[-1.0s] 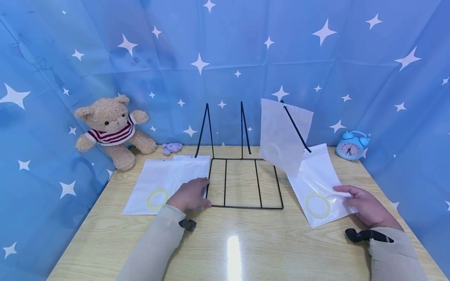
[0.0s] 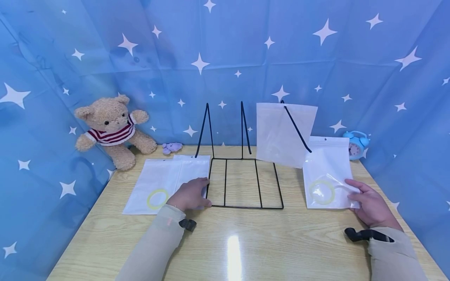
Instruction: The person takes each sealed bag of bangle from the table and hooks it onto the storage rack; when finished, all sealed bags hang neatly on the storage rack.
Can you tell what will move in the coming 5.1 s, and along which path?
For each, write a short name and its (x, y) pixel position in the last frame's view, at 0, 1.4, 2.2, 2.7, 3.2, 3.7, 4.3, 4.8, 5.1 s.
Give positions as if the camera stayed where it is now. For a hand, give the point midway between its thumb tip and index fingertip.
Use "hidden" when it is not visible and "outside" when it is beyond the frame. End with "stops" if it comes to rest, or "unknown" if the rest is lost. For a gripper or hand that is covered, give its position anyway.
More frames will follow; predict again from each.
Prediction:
white sealed bag with yellow bangle: (329, 173) (332, 171) (320, 170) (312, 170) (303, 172) (292, 174) (280, 178) (272, 180) (271, 181)
right hand: (348, 186) (353, 186) (345, 184) (339, 184) (334, 185) (324, 186) (314, 189) (311, 191) (311, 193)

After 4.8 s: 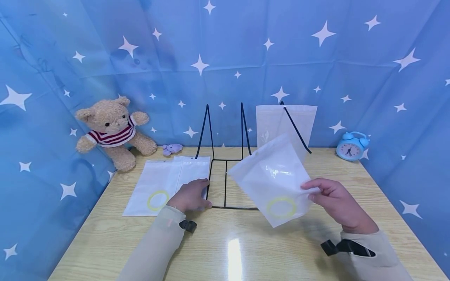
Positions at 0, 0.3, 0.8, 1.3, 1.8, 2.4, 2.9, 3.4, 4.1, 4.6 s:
white sealed bag with yellow bangle: (272, 180) (271, 181) (269, 183) (268, 181) (266, 175) (263, 175) (261, 173) stops
right hand: (311, 191) (311, 193) (310, 195) (308, 195) (305, 193) (298, 195) (294, 201) stops

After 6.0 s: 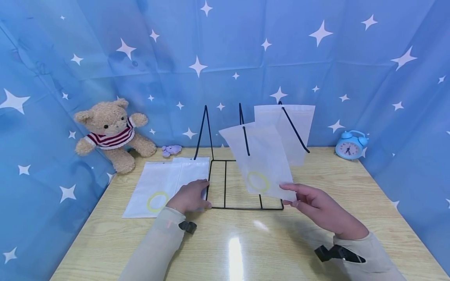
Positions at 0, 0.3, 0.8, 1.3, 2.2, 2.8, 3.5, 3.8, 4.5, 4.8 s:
white sealed bag with yellow bangle: (259, 160) (258, 159) (258, 155) (259, 146) (257, 141) (258, 141) (255, 138) (244, 136) stops
right hand: (293, 194) (293, 190) (296, 184) (296, 182) (296, 183) (296, 183) (296, 183) (296, 182) (289, 200) (288, 201)

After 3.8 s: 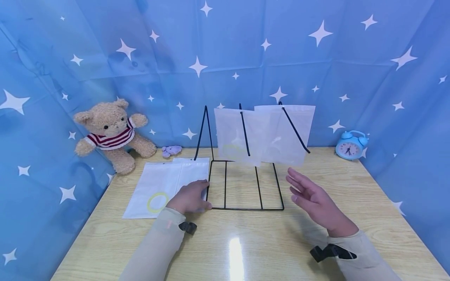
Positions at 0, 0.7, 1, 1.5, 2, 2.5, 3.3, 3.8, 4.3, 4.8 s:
white sealed bag with yellow bangle: (155, 190) (155, 190) (155, 190) (155, 190) (155, 190) (155, 188) (166, 187) (173, 182) (179, 181) (182, 179)
left hand: (216, 194) (216, 192) (205, 179) (164, 170) (147, 181) (145, 183) (150, 181) (158, 175) (162, 171) (163, 170)
right hand: (296, 182) (289, 200) stops

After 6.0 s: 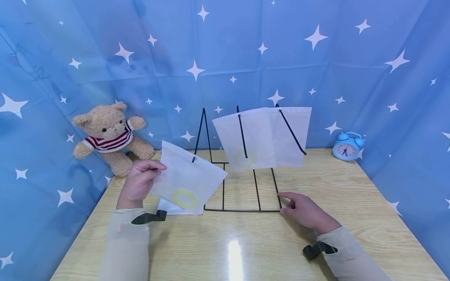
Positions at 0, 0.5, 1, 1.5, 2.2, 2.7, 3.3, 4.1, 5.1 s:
white sealed bag with yellow bangle: (187, 177) (190, 170) (195, 172) (200, 176) (200, 176) (199, 176) (200, 173) (200, 160) (199, 149)
left hand: (166, 170) (171, 165) (177, 168) (188, 179) (194, 188) (193, 186) (192, 182) (189, 176) (188, 171)

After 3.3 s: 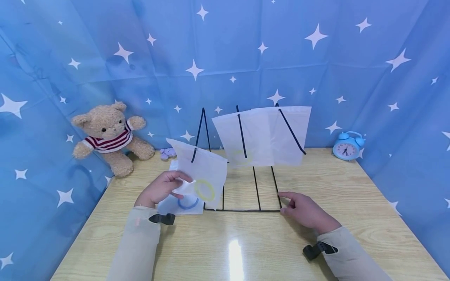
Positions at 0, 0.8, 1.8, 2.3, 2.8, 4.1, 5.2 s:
white sealed bag with yellow bangle: (200, 173) (200, 160) (199, 149) (199, 144) (198, 141) (204, 136) (204, 136)
white sealed bag with blue bangle: (186, 197) (186, 197) (186, 197) (186, 197) (186, 197) (186, 197) (182, 188)
left hand: (192, 182) (189, 176) (188, 171) (190, 169) (190, 169) (178, 175) (170, 180)

